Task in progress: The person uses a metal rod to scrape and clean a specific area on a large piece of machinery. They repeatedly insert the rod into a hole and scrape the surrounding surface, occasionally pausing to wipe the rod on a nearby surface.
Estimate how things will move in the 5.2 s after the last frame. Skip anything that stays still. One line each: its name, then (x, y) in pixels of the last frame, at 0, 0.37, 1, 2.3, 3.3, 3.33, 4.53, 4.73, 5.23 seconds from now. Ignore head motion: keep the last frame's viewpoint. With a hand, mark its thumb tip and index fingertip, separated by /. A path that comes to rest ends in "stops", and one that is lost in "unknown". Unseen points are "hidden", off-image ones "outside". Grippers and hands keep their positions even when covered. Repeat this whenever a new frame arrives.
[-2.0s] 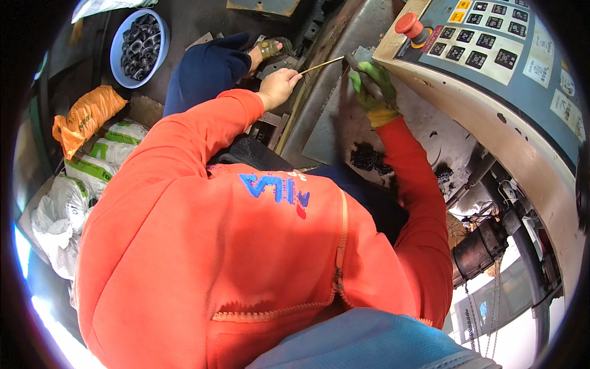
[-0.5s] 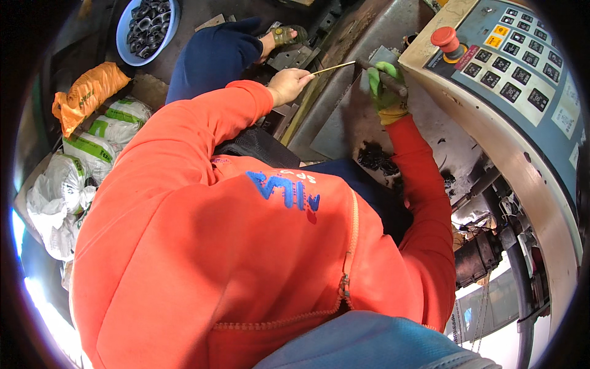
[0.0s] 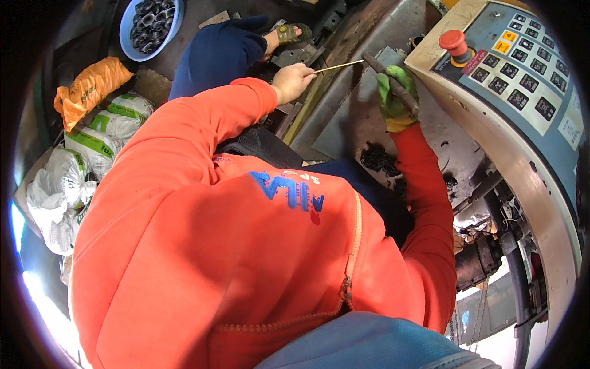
thin brass rod: (336, 66) (338, 67) (340, 68) (388, 106) (546, 200) (547, 196) hidden hidden hidden
thick rusty steel bar: (391, 82) (386, 82) (389, 84) (403, 102) (466, 164) (464, 163) (488, 162) (508, 174) (522, 185)
left hand: (313, 77)/(313, 74) (314, 74)/(314, 71) (317, 77)/(315, 75) (363, 105)/(360, 104) (537, 191)/(533, 191) (538, 187)/(533, 188) (557, 152)/(555, 150) (557, 160)/(554, 159) (560, 164)/(558, 165)
right hand: (378, 75)/(381, 71) (375, 80)/(376, 76) (376, 81)/(380, 78) (389, 125)/(397, 115) (450, 168)/(446, 159) (449, 168)/(445, 157) (471, 167)/(467, 154) (493, 177)/(492, 165) (517, 179)/(517, 171)

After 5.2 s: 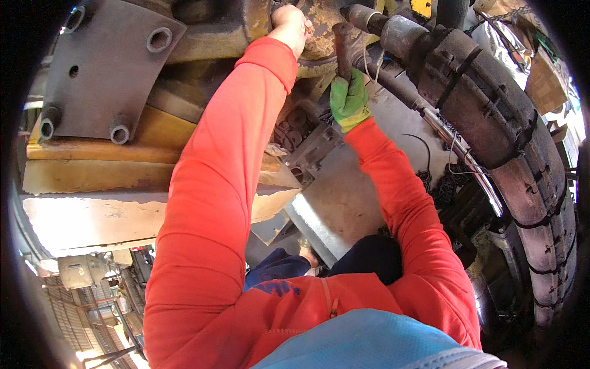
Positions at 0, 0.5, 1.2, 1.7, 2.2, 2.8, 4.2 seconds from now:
thick rusty steel bar: (343, 54) (332, 36) (353, 20) (322, 13) (328, 18) (328, 22) (319, 18)
right hand: (332, 77)/(340, 69) (327, 62)/(340, 54) (335, 49)/(348, 35) (322, 43)/(333, 37) (324, 45)/(330, 39) (324, 54)/(333, 40) (319, 48)/(329, 41)

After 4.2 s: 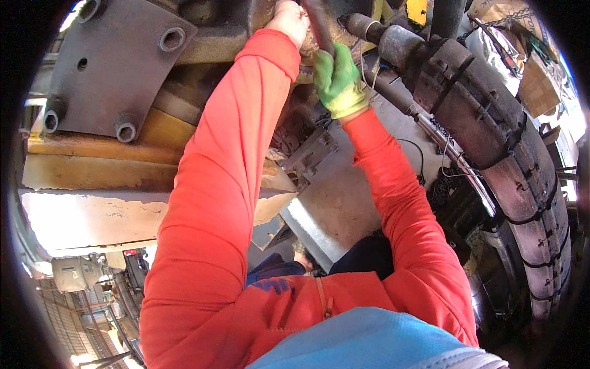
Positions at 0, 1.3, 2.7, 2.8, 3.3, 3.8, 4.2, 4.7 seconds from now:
thin brass rod: hidden hidden hidden hidden (305, 39) (299, 25) hidden hidden
thick rusty steel bar: (320, 26) (318, 21) (337, 68) (348, 90) (423, 90) (413, 85) (402, 87) (382, 88)
right hand: (319, 55)/(328, 49) (319, 55)/(329, 51) (320, 98)/(322, 82) (322, 118)/(322, 102) (382, 128)/(361, 118) (374, 131)/(357, 112) (371, 126)/(357, 111) (353, 128)/(344, 117)

